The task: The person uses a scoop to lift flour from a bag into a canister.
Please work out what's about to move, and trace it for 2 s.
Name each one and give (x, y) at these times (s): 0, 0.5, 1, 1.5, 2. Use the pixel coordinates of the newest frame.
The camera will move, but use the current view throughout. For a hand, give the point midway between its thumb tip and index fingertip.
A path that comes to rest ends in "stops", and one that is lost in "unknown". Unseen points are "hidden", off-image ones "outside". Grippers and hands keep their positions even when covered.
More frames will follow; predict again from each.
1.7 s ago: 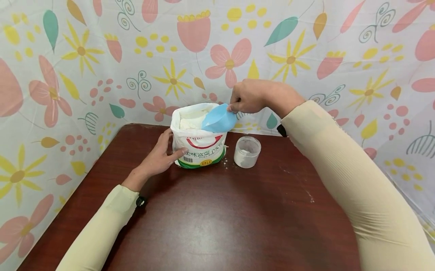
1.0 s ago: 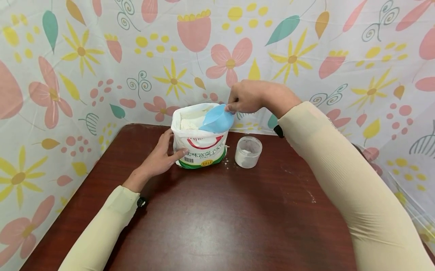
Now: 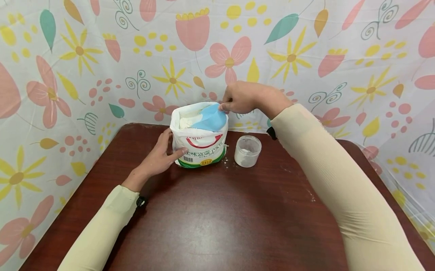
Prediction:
right hand: (233, 112) (231, 113) (231, 113) (234, 111) (244, 109)

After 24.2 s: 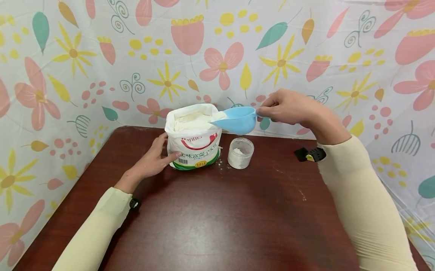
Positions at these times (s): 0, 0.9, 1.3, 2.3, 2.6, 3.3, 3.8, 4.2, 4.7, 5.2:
light blue plastic scoop: (239, 120) (267, 134) (267, 140) (265, 143) (264, 142) (262, 142) (260, 143) (258, 143) (257, 143) (255, 141)
right hand: (270, 119) (296, 134) (295, 140) (290, 142) (287, 140) (286, 140) (281, 138) (280, 137) (278, 131) (275, 127)

